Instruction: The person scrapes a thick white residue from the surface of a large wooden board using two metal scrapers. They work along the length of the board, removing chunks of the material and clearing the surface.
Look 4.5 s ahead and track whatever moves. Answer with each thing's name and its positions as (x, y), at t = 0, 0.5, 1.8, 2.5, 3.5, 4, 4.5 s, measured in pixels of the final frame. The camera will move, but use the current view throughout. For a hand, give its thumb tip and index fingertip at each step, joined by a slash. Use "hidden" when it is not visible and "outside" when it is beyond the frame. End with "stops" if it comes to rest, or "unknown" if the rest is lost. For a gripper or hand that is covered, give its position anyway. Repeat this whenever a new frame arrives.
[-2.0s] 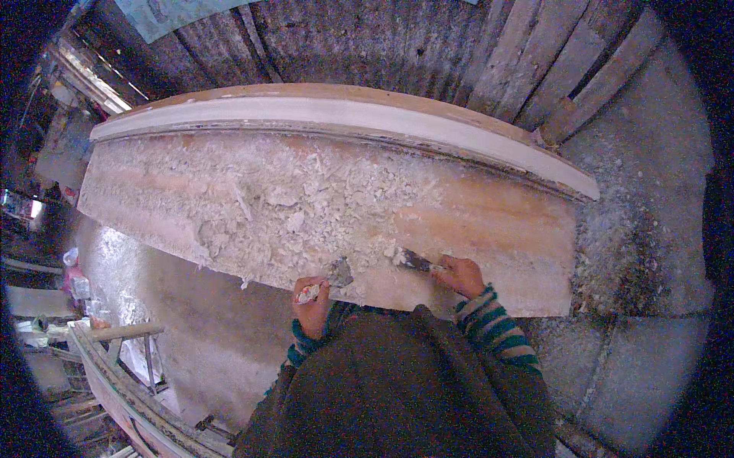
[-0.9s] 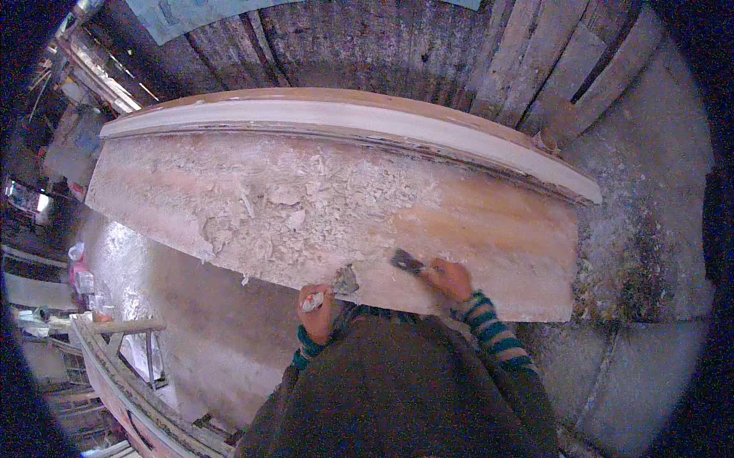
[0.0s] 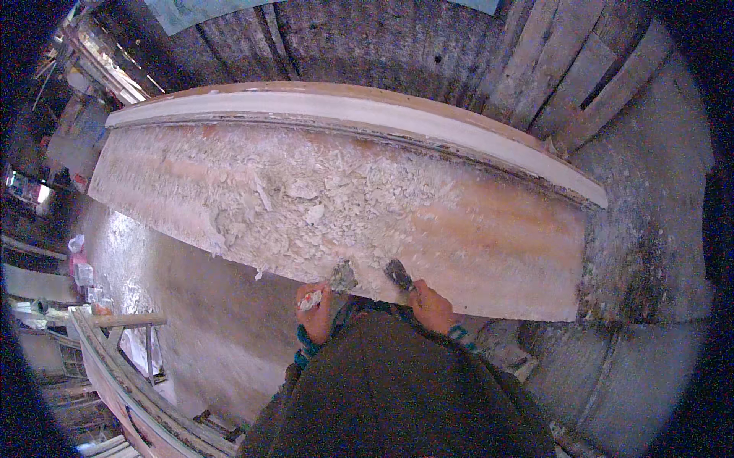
dark metal scraper: (401, 278) (389, 271) (379, 251) (392, 250) (409, 238) (476, 261) (448, 254)
wide residue-coated scraper with white handle: (335, 282) (322, 276) (348, 286) (334, 292) (378, 287) (341, 227) (408, 256)
left hand: (327, 291)/(321, 289) (310, 282)/(305, 279) (337, 287)/(332, 285) (326, 292)/(321, 290) (374, 285)/(368, 280) (332, 222)/(329, 219) (393, 245)/(389, 240)
right hand: (415, 295)/(420, 285) (392, 286)/(398, 282) (384, 268)/(389, 265) (395, 260)/(398, 256) (420, 254)/(424, 250) (483, 278)/(485, 274) (458, 270)/(460, 264)

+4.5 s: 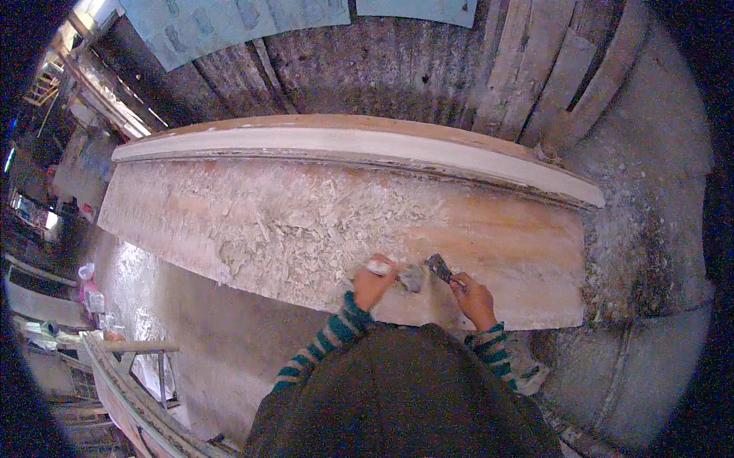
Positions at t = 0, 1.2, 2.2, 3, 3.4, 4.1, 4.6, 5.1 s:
dark metal scraper: (443, 271) (428, 308) (386, 311) (358, 307) (381, 308) (405, 299) (318, 271) (458, 309)
wide residue-coated scraper with white handle: (403, 276) (255, 260) (264, 377) (339, 354) (332, 352) (327, 350) (359, 334) (304, 299)
left hand: (387, 266)/(382, 262) (252, 262)/(249, 260) (260, 385)/(257, 388) (334, 364)/(329, 365) (326, 363)/(321, 364) (320, 360)/(315, 361) (352, 338)/(348, 338) (303, 304)/(298, 303)
right hand: (453, 286)/(455, 280) (441, 324)/(444, 316) (400, 321)/(402, 314) (367, 313)/(374, 305) (389, 312)/(402, 302) (414, 303)/(426, 288) (335, 277)/(347, 264) (470, 317)/(482, 315)

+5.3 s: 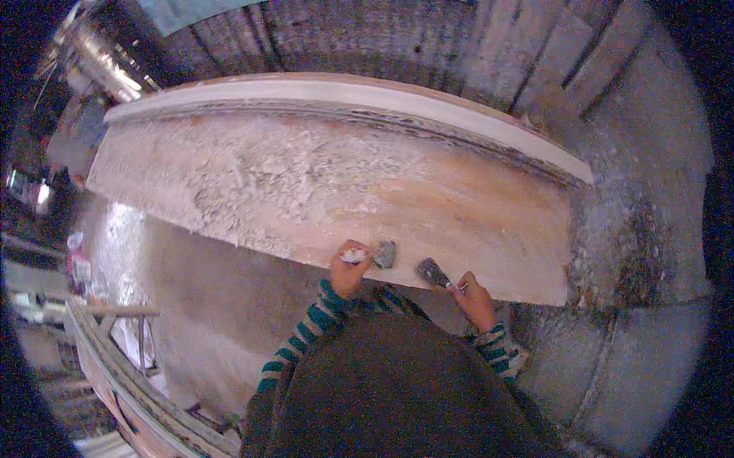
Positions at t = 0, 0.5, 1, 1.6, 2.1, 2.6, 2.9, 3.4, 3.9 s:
dark metal scraper: (437, 277) (466, 281) (396, 222) (484, 286) (477, 267) (432, 214) (518, 255) (516, 256) (507, 261)
wide residue-coated scraper with white handle: (376, 254) (298, 215) (379, 262) (279, 208) (325, 249) (429, 263) (305, 210) (362, 218) (457, 248)
left hand: (363, 256)/(358, 253) (288, 218)/(286, 216) (367, 264)/(362, 259) (270, 208)/(265, 207) (315, 249)/(310, 248) (412, 262)/(410, 259) (307, 212)/(308, 212) (357, 227)/(354, 222) (448, 245)/(445, 239)
right hand: (449, 287)/(462, 288) (475, 292)/(485, 292) (409, 237)/(423, 234) (487, 302)/(498, 306) (490, 276)/(499, 276) (446, 225)/(455, 217) (526, 267)/(535, 272) (522, 272)/(532, 275) (516, 276)/(526, 275)

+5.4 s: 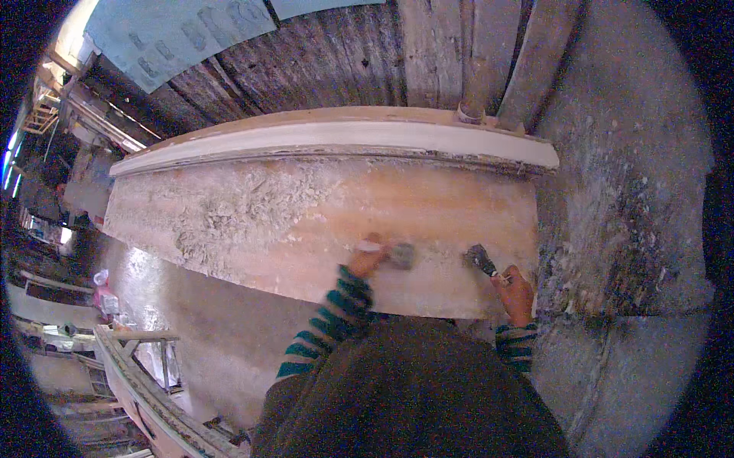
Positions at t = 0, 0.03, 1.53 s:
dark metal scraper: (485, 263) (485, 266) (427, 247)
wide residue-coated scraper with white handle: (393, 253) (376, 252) (352, 184)
left hand: (387, 249)/(385, 248) (364, 249)/(361, 249) (328, 182)/(327, 179)
right hand: (491, 277)/(504, 274) (492, 279)/(505, 276) (430, 259)/(446, 254)

